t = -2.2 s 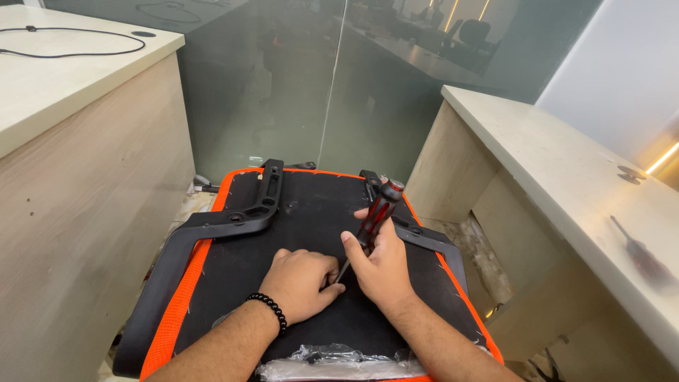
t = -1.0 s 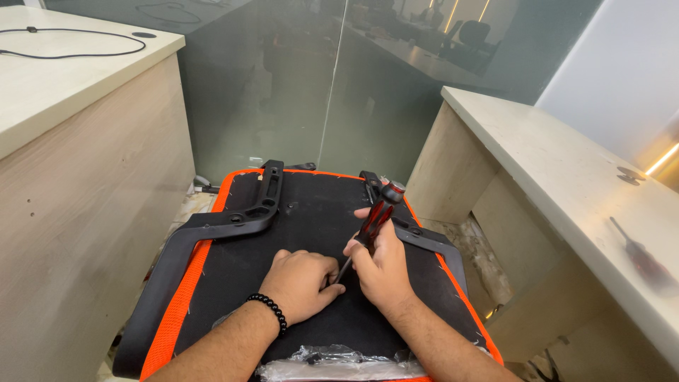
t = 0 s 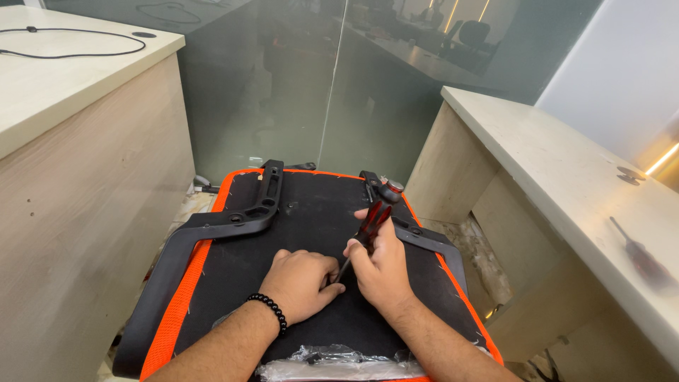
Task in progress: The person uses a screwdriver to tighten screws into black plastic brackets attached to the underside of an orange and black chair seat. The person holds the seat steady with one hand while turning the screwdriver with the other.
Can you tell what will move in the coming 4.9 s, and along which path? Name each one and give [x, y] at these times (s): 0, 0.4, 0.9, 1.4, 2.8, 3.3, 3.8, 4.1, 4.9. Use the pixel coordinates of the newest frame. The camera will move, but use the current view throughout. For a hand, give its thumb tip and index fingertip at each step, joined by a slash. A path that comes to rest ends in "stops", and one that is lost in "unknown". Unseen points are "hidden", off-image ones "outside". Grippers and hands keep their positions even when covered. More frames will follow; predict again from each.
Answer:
red and black screwdriver: [370, 227] [367, 225] [375, 232] [372, 226] [382, 229] stops
right hand: [353, 241]/[361, 213] [346, 238]/[364, 220] [347, 239]/[364, 216] [351, 236]/[367, 215] [358, 236]/[373, 217] [367, 240]/[375, 214] [359, 238]/[378, 210] [369, 242]/[377, 206] [369, 242]/[379, 209]

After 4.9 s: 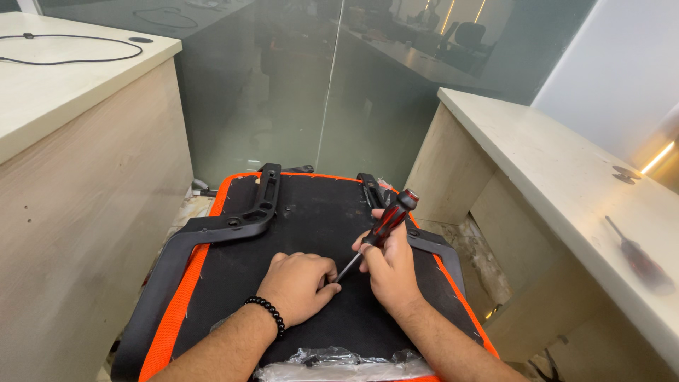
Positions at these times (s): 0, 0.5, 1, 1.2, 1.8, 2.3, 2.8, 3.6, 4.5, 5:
right hand: [366, 244]/[376, 211] [365, 242]/[375, 212] [369, 246]/[374, 212] [358, 239]/[376, 215] [362, 240]/[380, 218] [362, 240]/[379, 217] [365, 242]/[384, 214] [370, 244]/[389, 205] stops

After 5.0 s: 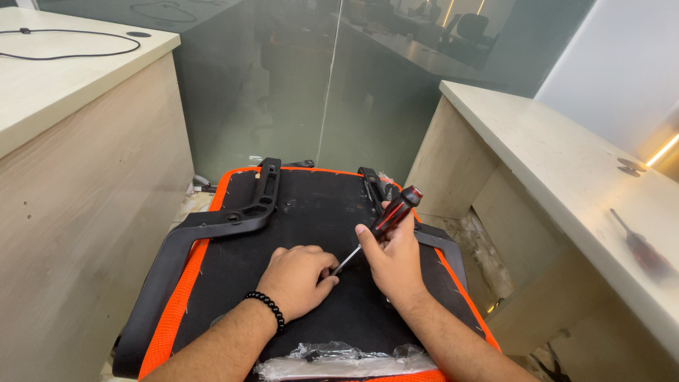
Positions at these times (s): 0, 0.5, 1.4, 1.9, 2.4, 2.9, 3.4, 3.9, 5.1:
left hand: [334, 283]/[334, 275] [333, 282]/[333, 273] [333, 278]/[323, 276] [332, 276]/[325, 276] [332, 274]/[326, 273] [324, 268]/[321, 267] [335, 276]/[337, 269] stops
right hand: [362, 227]/[388, 200] [364, 231]/[383, 207] [366, 228]/[389, 204] [370, 224]/[391, 207] [375, 220]/[398, 205] [375, 222]/[386, 221] [381, 229]/[399, 203] [376, 227]/[399, 206] [372, 225]/[396, 206]

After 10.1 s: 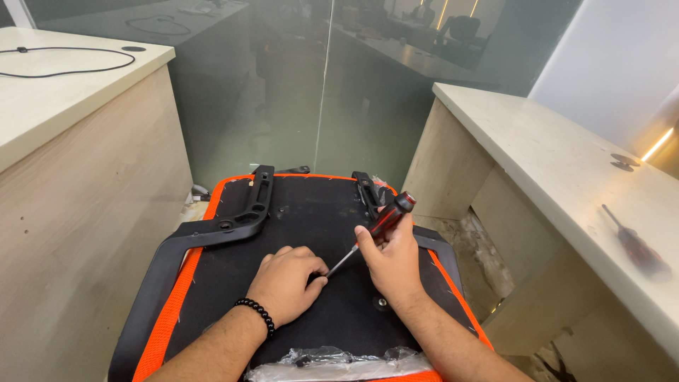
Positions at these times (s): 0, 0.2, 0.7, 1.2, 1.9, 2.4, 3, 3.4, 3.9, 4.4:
red and black screwdriver: [380, 228] [382, 228] [382, 228] [382, 228] [366, 219] [364, 229] [352, 231] [344, 231] [343, 227] [321, 240]
left hand: [324, 282]/[323, 276] [324, 282]/[324, 277] [323, 281]/[324, 277] [324, 282]/[324, 276] [322, 280]/[320, 278] [311, 273]/[306, 272] [292, 262]/[297, 256] [281, 259]/[273, 240] [247, 247]/[267, 228] [251, 242]/[265, 228]
right hand: [361, 228]/[383, 209] [366, 232]/[384, 216] [367, 232]/[383, 212] [370, 231]/[383, 207] [360, 213]/[373, 195] [368, 221]/[370, 213] [372, 210]/[356, 227] [359, 217]/[353, 226] [357, 223]/[367, 213] [332, 249]/[337, 236]

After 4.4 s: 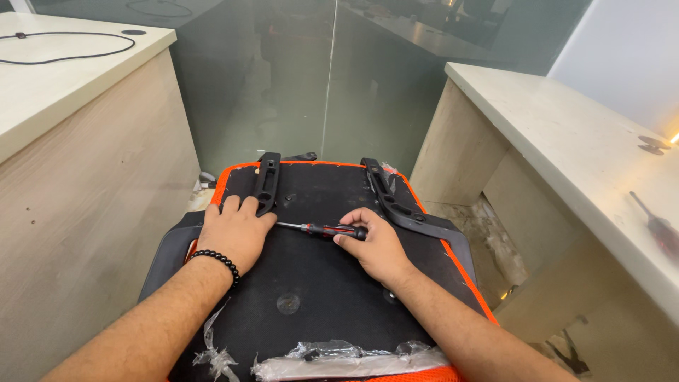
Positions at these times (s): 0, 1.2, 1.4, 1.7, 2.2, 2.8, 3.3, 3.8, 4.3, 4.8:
red and black screwdriver: [327, 230] [333, 213] [331, 209] [321, 218] [319, 222] [326, 214] [317, 235] [319, 236] [318, 234] [325, 233]
left hand: [255, 233]/[269, 219] [250, 232]/[253, 205] [251, 231]/[263, 204] [261, 235]/[263, 205] [263, 236]/[265, 227] [267, 243]/[267, 230] [264, 235]/[267, 227] [261, 231]/[267, 226] [264, 229]/[270, 225] [268, 231]/[269, 225]
right hand: [337, 239]/[343, 226] [348, 223]/[357, 209] [344, 217]/[347, 207] [334, 223]/[331, 212] [332, 228]/[331, 216] [337, 211]/[339, 202] [339, 238]/[335, 233] [344, 237]/[342, 233] [343, 238]/[341, 232] [352, 234]/[350, 230]

